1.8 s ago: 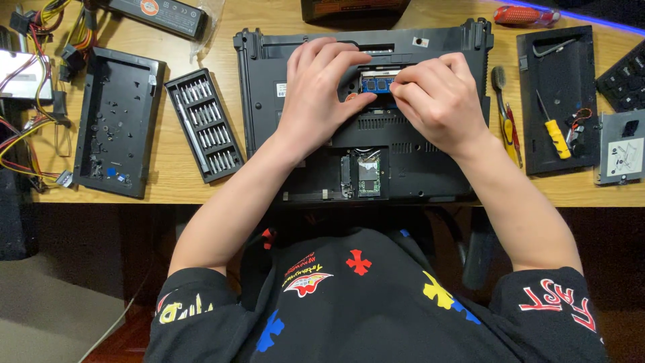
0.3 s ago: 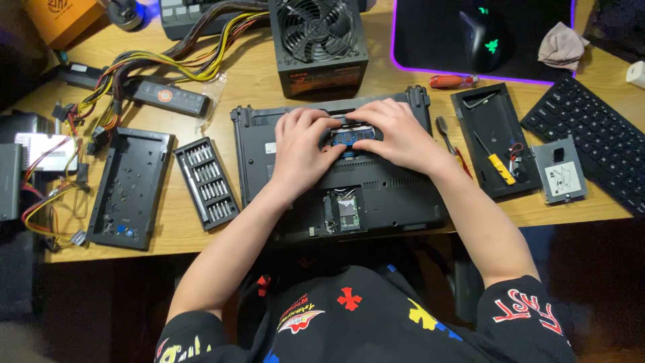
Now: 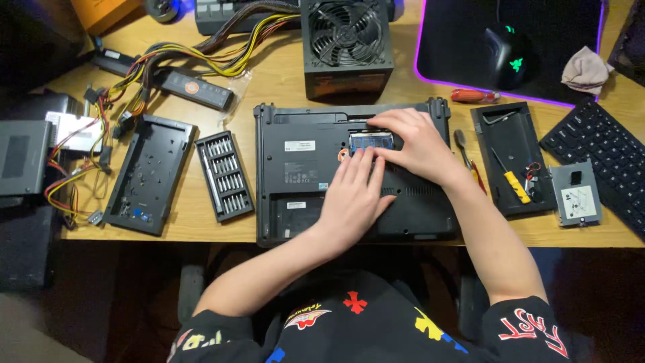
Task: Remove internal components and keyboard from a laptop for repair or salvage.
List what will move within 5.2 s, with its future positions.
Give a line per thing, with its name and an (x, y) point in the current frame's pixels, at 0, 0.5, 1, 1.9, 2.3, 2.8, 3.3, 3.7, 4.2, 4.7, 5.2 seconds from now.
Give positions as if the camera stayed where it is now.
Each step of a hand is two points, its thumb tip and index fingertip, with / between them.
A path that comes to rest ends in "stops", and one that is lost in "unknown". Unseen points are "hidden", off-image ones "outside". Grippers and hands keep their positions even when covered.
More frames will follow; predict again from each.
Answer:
left hand: (390, 201)/(380, 158) (392, 190)/(378, 152) (393, 191)/(380, 156) (394, 190)/(388, 156) (307, 159)/(286, 129) (310, 141)/(294, 122) (309, 136)/(298, 123) (310, 143)/(299, 121) (325, 199)/(323, 165) (343, 248)/(365, 223) (370, 242)/(378, 207)
right hand: (376, 153)/(374, 125) (397, 138)/(376, 116) (391, 136)/(375, 118) (385, 138)/(375, 122) (380, 139)/(374, 119) (368, 132)/(366, 119) (372, 129)/(369, 119) (380, 129)/(380, 120) (367, 240)/(359, 225) (433, 229)/(432, 210) (417, 242)/(449, 194)

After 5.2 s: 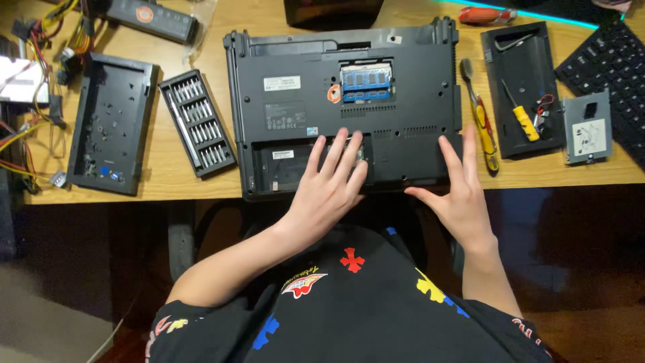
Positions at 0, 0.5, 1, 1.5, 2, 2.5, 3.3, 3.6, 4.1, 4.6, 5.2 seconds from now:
grey HP laptop: (345, 111) (345, 111) (350, 129) (390, 129) (437, 67) (410, 25) (323, 114) (348, 130) (337, 114) (336, 118) (343, 114)
left hand: (359, 196)/(366, 157) (391, 201)/(400, 147) (377, 194)/(398, 164) (396, 211)/(428, 178) (400, 211)/(407, 139) (338, 212)/(300, 167) (287, 197)/(288, 198) (309, 206)/(312, 194) (300, 191)/(306, 183) (302, 196)/(322, 204) (311, 195)/(332, 201)
right hand: (409, 193)/(442, 138) (413, 196)/(452, 153) (468, 201)/(448, 204) (484, 221)/(465, 205) (465, 130)/(455, 99) (418, 38)/(405, 49) (397, 22)/(411, 56) (380, 33)/(401, 57) (360, 15)/(387, 41) (361, 20)/(379, 44) (368, 18)/(388, 41)

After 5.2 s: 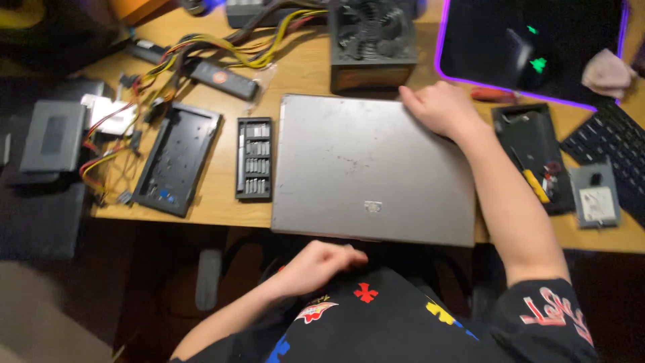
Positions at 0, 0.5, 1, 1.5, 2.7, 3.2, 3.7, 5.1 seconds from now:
grey HP laptop: (373, 167) (373, 166) (373, 166) (388, 163) (380, 146) (382, 143) (382, 143) (372, 136)
left hand: (340, 234)/(357, 243) (270, 175)/(269, 159) (276, 186)/(274, 164) (258, 191)/(265, 165) (357, 241)/(367, 195) (366, 244)/(372, 196) (361, 224)/(380, 201) (292, 128)/(277, 103)
right hand: (404, 94)/(419, 112) (373, 237)/(363, 193) (387, 245)/(377, 206) (419, 219)/(412, 195) unknown

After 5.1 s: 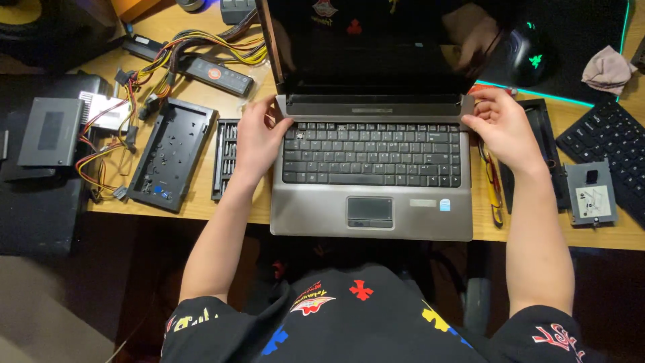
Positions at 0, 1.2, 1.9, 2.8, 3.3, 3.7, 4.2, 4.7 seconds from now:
grey HP laptop: (371, 129) (368, 159) stops
black laptop keyboard with missing keys: (371, 154) (380, 158) (379, 157) (373, 125) (368, 112) stops
small red screwdriver: hidden hidden hidden hidden hidden (490, 173) (486, 168) (402, 160)
left hand: (290, 122)/(274, 95) (315, 143)/(307, 124) (322, 137)/(313, 121) (349, 159)/(340, 111) (343, 144)/(347, 134) (356, 166)/(351, 138) (358, 171)/(356, 138) (362, 181)/(358, 132)
right hand: (465, 120)/(471, 98) (443, 129)/(451, 125) (436, 127)/(446, 128) (443, 171)/(446, 164) (509, 193)/(510, 188) (491, 188)/(498, 184) (490, 175)/(500, 180) (401, 161)/(404, 150)

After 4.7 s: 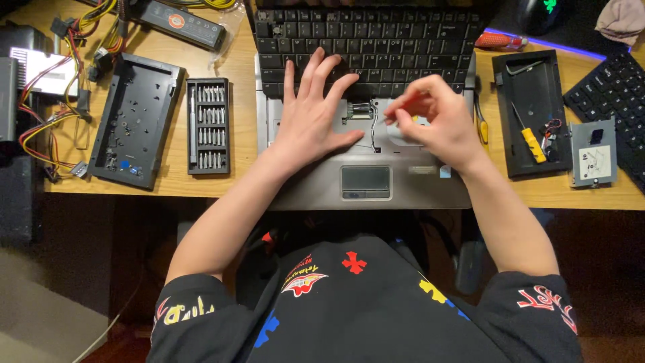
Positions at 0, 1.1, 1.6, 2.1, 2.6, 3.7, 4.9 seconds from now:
small red screwdriver: (405, 109) (399, 104) (401, 103) (397, 105) (378, 108) (396, 101) hidden
right hand: (404, 110)/(407, 96) (391, 108)/(389, 102) (392, 107)/(390, 101) (389, 106)/(388, 102) (370, 105)/(373, 102) (388, 103)/(386, 99) (391, 69)/(413, 4)

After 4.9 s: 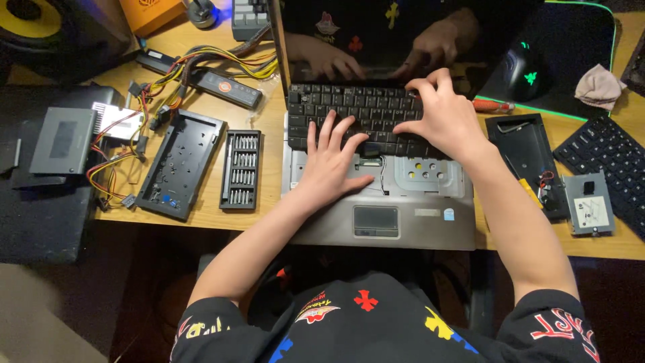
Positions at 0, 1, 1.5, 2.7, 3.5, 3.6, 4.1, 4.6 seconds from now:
black laptop keyboard with missing keys: (371, 121) (423, 197) (421, 213) (613, 186) (593, 152) stops
small red screwdriver: hidden hidden hidden hidden (574, 227) (501, 216) (402, 149) (399, 150)
left hand: (370, 180)/(364, 136) (343, 208)/(346, 197) (335, 201)/(331, 185) (365, 221)/(370, 211) (356, 210)/(362, 188) (360, 211)/(365, 188) stops
right hand: (396, 131)/(412, 86) (504, 204)/(527, 192) (513, 241)/(517, 224) outside (598, 234)/(569, 223) (533, 210)/(503, 206) (387, 153)/(383, 152) (387, 150)/(381, 149)

